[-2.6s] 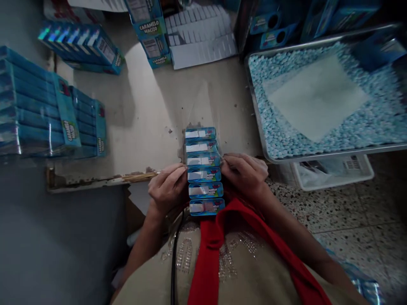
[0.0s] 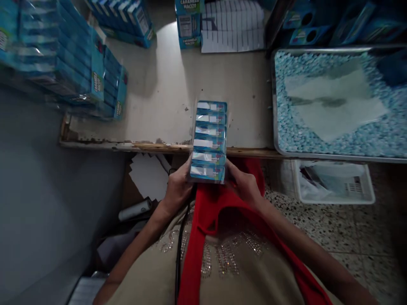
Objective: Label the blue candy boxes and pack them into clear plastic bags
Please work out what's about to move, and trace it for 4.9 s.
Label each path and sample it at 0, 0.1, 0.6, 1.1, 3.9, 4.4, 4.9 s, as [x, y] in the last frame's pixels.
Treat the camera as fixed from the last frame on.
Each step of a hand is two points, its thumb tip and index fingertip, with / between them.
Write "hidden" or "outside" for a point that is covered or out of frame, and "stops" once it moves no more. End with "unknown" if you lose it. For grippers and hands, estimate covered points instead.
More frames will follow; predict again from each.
pack of blue candy boxes: [209, 141] [209, 142] [209, 145] [24, 10] stops
pack of blue candy boxes: [189, 6] [189, 6] [189, 6] [189, 6] hidden hidden [185, 137]
clear plastic bag: [209, 140] [209, 141] [209, 145] [24, 10] stops
clear plastic bag: hidden hidden hidden hidden [328, 87] [342, 87] [344, 95]
left hand: [201, 177]/[202, 163] [201, 176]/[204, 165] [196, 176]/[198, 157] [175, 123]/[175, 111] unknown
right hand: [223, 180]/[219, 157] [223, 179]/[219, 157] [221, 178]/[218, 156] [244, 131]/[241, 120] [293, 115]/[302, 111] [314, 112]/[309, 116] [315, 112]/[319, 117]

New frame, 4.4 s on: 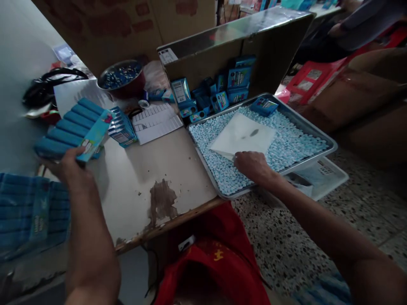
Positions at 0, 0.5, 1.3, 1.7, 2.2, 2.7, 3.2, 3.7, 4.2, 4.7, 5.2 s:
pack of blue candy boxes: hidden [140, 240] [168, 251] [167, 247] [167, 247] [157, 246] [154, 246] [164, 242] [166, 242] [161, 247] [164, 245]
clear plastic bag: [242, 138] [246, 143] [137, 170] [151, 196] [157, 194] [133, 201] [129, 202] [144, 192] [145, 189] [141, 188] [144, 193]
right hand: [238, 159]/[239, 160] [239, 157]/[245, 158] [133, 201]/[151, 187] [144, 195]/[158, 188] [174, 194]/[176, 195] [155, 207]/[157, 210] [151, 217]/[151, 219] [163, 219]/[159, 218] [168, 229]/[160, 230] [158, 206]/[164, 202] [166, 210]/[172, 216]

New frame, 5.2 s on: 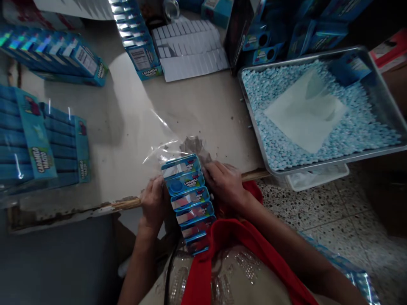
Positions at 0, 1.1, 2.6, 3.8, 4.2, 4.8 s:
pack of blue candy boxes: [189, 202] [202, 198] [203, 205] [199, 202] [204, 197] [213, 197]
clear plastic bag: [173, 144] [194, 151] [193, 145] [195, 141] [205, 160] [205, 158]
left hand: [165, 184]/[167, 181] [181, 194]/[180, 199] [198, 177]/[167, 150] [199, 209]/[198, 191] [198, 223]/[199, 209] [191, 204]/[191, 200]
right hand: [205, 170]/[207, 177] [226, 187]/[231, 196] [184, 126]/[185, 127] [231, 203]/[217, 174] [233, 210]/[226, 190] [231, 201]/[228, 203]

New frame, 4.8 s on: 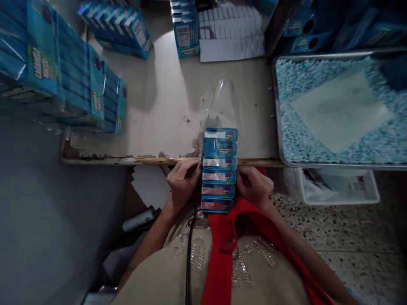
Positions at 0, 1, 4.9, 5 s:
pack of blue candy boxes: [116, 28] [116, 28] [147, 75] [155, 91]
clear plastic bag: [220, 127] [215, 164] hidden hidden
left hand: [199, 165]/[199, 161] [200, 205]/[198, 193] [168, 71]/[165, 69] [175, 96]/[175, 95]
right hand: [235, 172]/[232, 173] [237, 213]/[235, 199] [293, 129]/[301, 117] [287, 136]/[296, 124]

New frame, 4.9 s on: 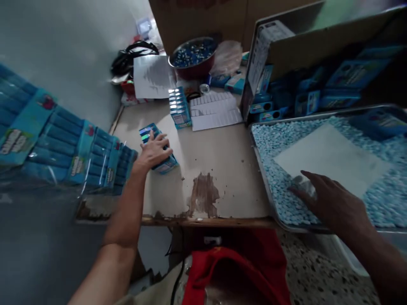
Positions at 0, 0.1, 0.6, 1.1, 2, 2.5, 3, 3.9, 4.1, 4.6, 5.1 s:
pack of blue candy boxes: [158, 148] [162, 160] [173, 188] [184, 206] [205, 243] [200, 237] [208, 232] [197, 238] [201, 234] [202, 231] [203, 232]
clear plastic bag: [328, 163] [332, 165] [333, 178] [213, 134] [209, 155] [187, 186] [204, 183] [197, 183] [201, 168] [201, 161] [202, 165]
left hand: [171, 148]/[169, 147] [176, 165]/[177, 163] [157, 159]/[152, 152] unknown
right hand: [292, 188]/[298, 174] [288, 195]/[294, 181] [327, 180]/[328, 183] [198, 142]/[208, 154] [193, 187]/[188, 183] [201, 186]/[204, 186] [215, 195]/[218, 198] [217, 239]/[210, 236] [218, 241]/[212, 236] [217, 234]/[212, 234] [216, 235]/[211, 235]

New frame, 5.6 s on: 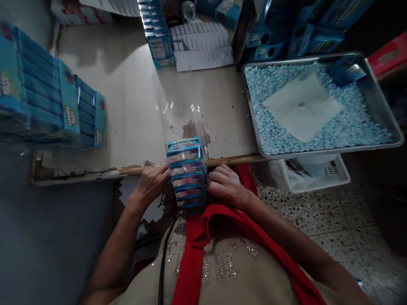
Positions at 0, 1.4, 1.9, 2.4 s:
pack of blue candy boxes: [188, 175] [187, 176] [181, 166] [193, 127]
clear plastic bag: [182, 123] [171, 127] [167, 117] [191, 96]
left hand: [172, 174]/[172, 176] [159, 169]/[169, 159] [176, 180]/[175, 171] [174, 163]/[159, 120]
right hand: [206, 186]/[211, 190] [199, 168]/[194, 140] [201, 190]/[203, 151] [212, 162]/[215, 118]

